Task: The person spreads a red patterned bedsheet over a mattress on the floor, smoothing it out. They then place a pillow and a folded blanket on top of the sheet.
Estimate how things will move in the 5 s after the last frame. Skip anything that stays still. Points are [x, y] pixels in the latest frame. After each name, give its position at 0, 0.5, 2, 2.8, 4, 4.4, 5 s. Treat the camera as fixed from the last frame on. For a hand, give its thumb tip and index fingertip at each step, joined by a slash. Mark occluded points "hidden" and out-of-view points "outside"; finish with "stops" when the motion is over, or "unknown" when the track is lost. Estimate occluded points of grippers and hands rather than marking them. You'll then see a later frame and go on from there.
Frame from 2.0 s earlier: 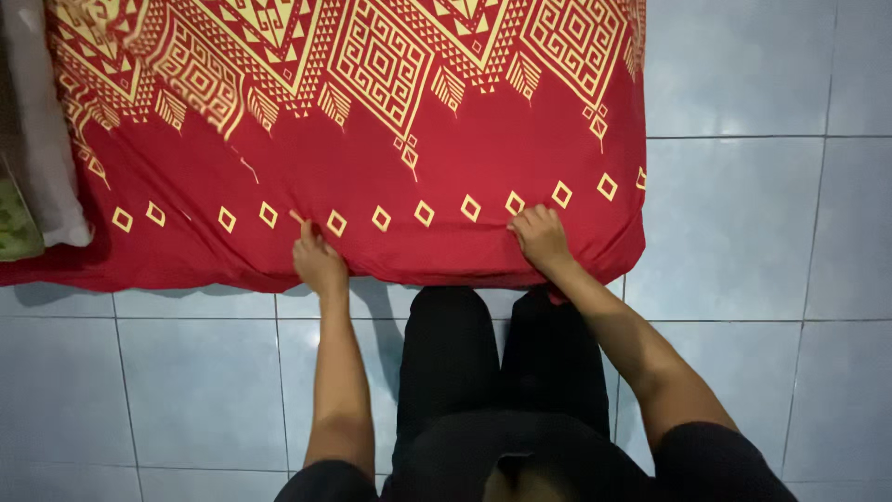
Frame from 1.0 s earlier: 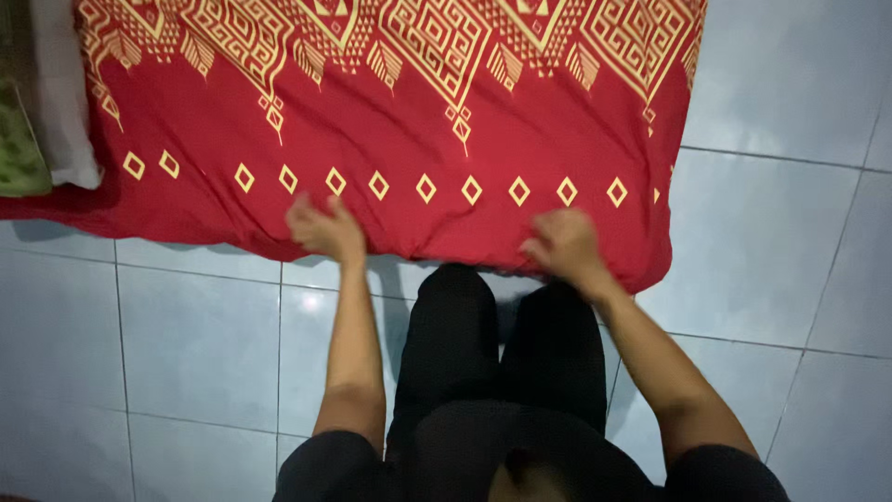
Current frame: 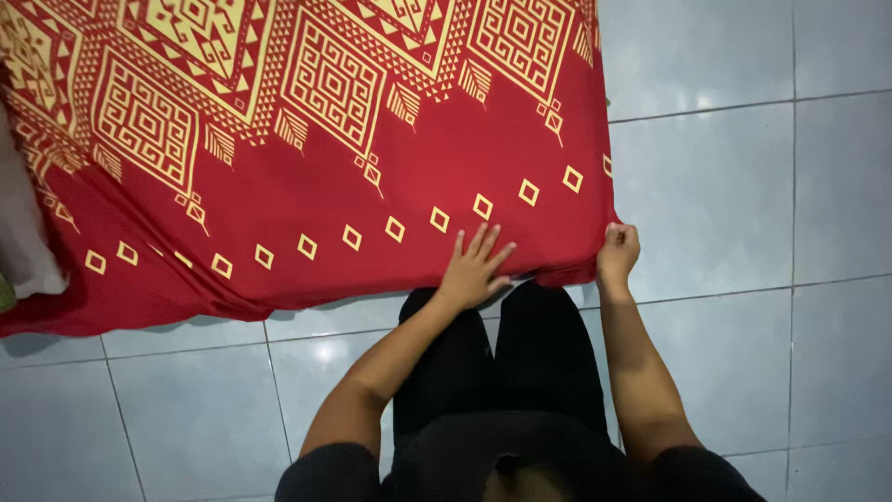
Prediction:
red patterned bedsheet: [314, 132] [310, 130] [333, 113] [295, 133] [248, 123] [231, 48] [252, 0]
left hand: [506, 280]/[511, 241] [404, 171]/[380, 137] [420, 175]/[387, 144] [375, 197]/[348, 162] [261, 181]/[244, 156] [261, 194]/[225, 186] [333, 108]/[299, 79]
right hand: [610, 223]/[608, 229] [460, 187]/[459, 154] [486, 203]/[493, 163] [495, 155]/[510, 122] [329, 214]/[334, 200] [362, 248]/[330, 219] [381, 202]/[370, 194]

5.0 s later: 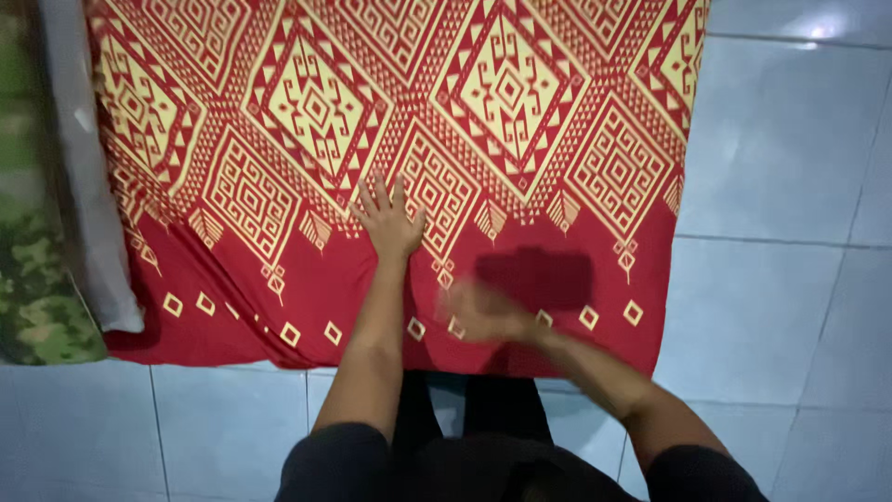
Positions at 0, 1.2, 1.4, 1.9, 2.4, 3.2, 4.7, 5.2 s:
red patterned bedsheet: [390, 153] [365, 257] [383, 242] [335, 212] [301, 215] [370, 160] stops
blue and green sheep-print pillow: [33, 209] [33, 209] [33, 209] [33, 209] [33, 209] [20, 212] [63, 197] [99, 174]
left hand: [421, 203]/[395, 172] [190, 318]/[185, 312] [241, 274]/[227, 258] [233, 304]/[214, 287] [201, 330]/[213, 317] outside outside outside
right hand: [462, 322]/[452, 309] [310, 353]/[314, 348] [320, 311]/[323, 296] [276, 333]/[267, 313] [207, 296]/[206, 284] [63, 250]/[68, 219] outside [16, 155]/[27, 130]

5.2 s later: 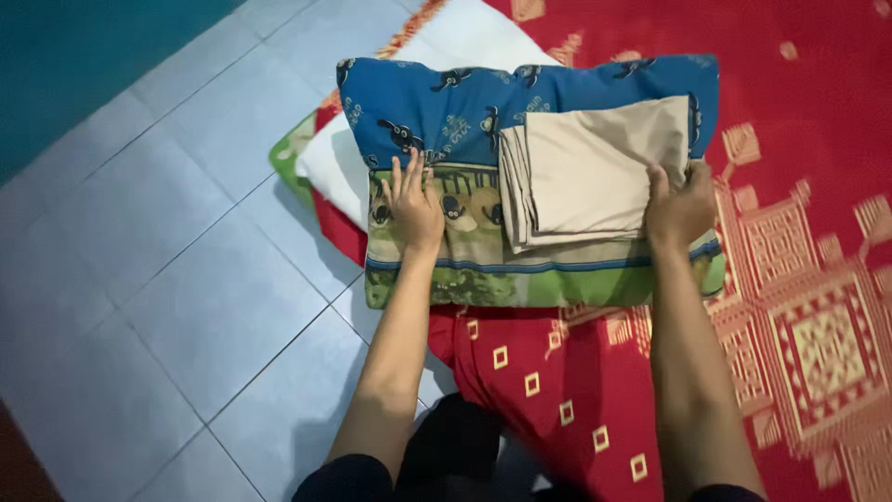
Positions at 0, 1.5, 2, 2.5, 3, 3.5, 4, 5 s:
blue and green sheep-print pillow: [537, 181] outside outside stops
folded beige blanket: [596, 174] outside outside outside outside [730, 472] [724, 456] [724, 456]
white pillow: [432, 70] [432, 70] [432, 70] [432, 70] [432, 70] [432, 70] [456, 175] [448, 172]
left hand: [428, 173]/[420, 152] outside outside outside outside outside [482, 279]/[432, 226] [498, 239]/[460, 188]
right hand: [654, 169]/[685, 167] outside outside outside outside [795, 490]/[839, 445] [617, 280]/[637, 237] [623, 332]/[652, 275]

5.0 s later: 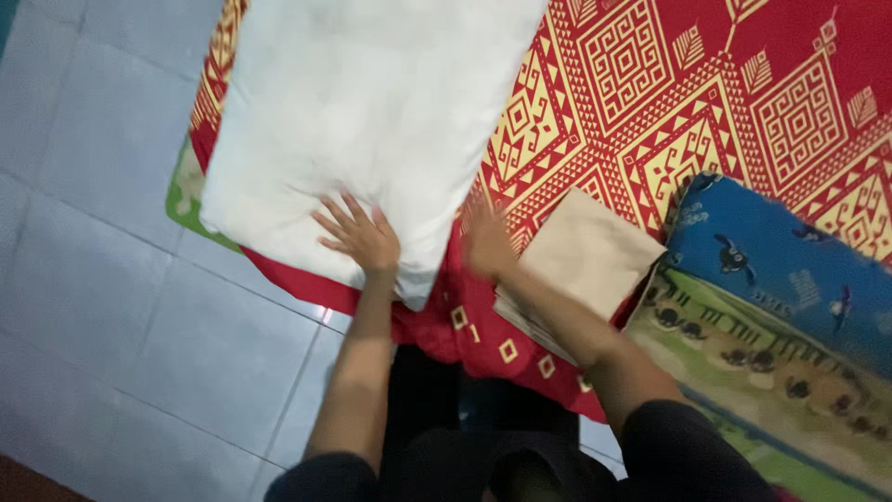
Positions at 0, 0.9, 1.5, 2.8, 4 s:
red patterned bedsheet: [641, 132] [641, 132] [641, 132] [641, 132] [600, 199]
white pillow: [369, 119] [385, 132] [552, 194] [809, 282] [768, 275]
left hand: [382, 209]/[346, 191] [238, 102]/[240, 106] [528, 203]/[525, 182] [776, 268]/[772, 258] [560, 224]/[551, 214]
right hand: [471, 236]/[482, 196] [439, 167]/[490, 148] [575, 289]/[590, 292] outside [595, 277]/[598, 269]

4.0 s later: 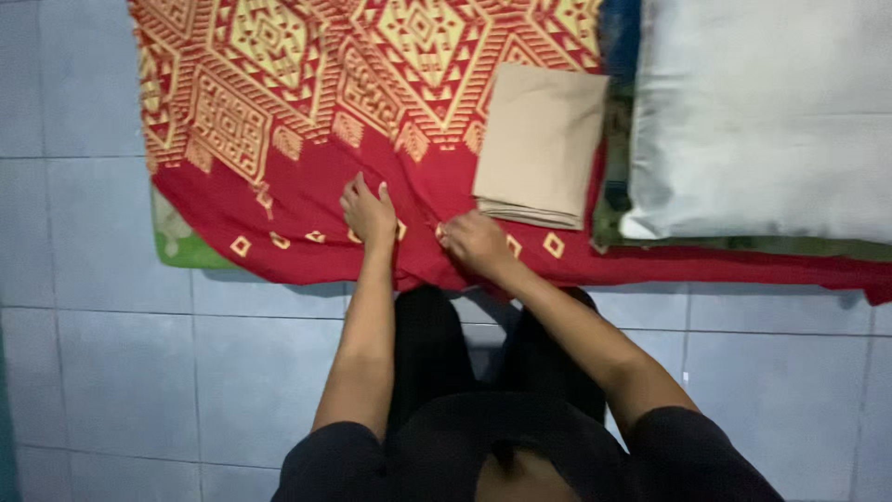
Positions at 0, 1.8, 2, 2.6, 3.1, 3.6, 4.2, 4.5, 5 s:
red patterned bedsheet: [376, 105] [366, 36] [369, 41] [321, 93] [319, 153] [289, 139] [331, 93] [336, 55] [311, 23]
left hand: [383, 189]/[361, 179] [300, 192]/[261, 175] [310, 193]/[269, 178] [286, 184]/[269, 182] [230, 225]/[197, 228] [202, 256]/[207, 252] [308, 167]/[280, 137] [288, 176]/[245, 151] [300, 176]/[255, 150]
right hand: [447, 242]/[444, 227] [457, 8]/outside [351, 140]/[343, 114] [308, 227]/[312, 199] [292, 275]/[288, 263] [366, 162]/[374, 149] [429, 108]/[461, 80] [334, 181]/[333, 148] [335, 102]/[362, 77]

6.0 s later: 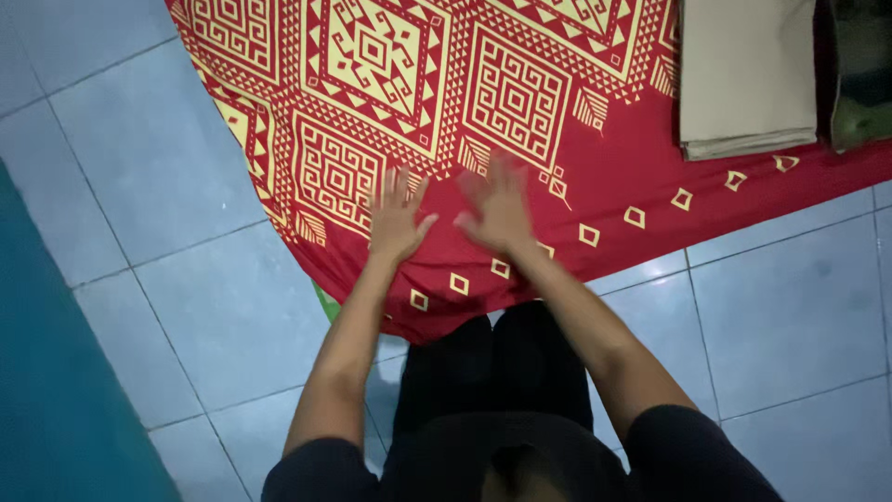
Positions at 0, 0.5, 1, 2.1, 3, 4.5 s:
red patterned bedsheet: [488, 119] [509, 146] [491, 146] [504, 172] [497, 173] [485, 138]
left hand: [430, 203]/[408, 166] [355, 279]/[310, 279] [341, 285]/[348, 275] [370, 343]/[362, 345] [368, 283]/[343, 265] [323, 220]/[296, 213]
right hand: [467, 218]/[475, 181] [474, 288]/[470, 273] [459, 300]/[450, 298] [474, 333]/[468, 331] [506, 237]/[510, 222] [390, 173]/[399, 130]

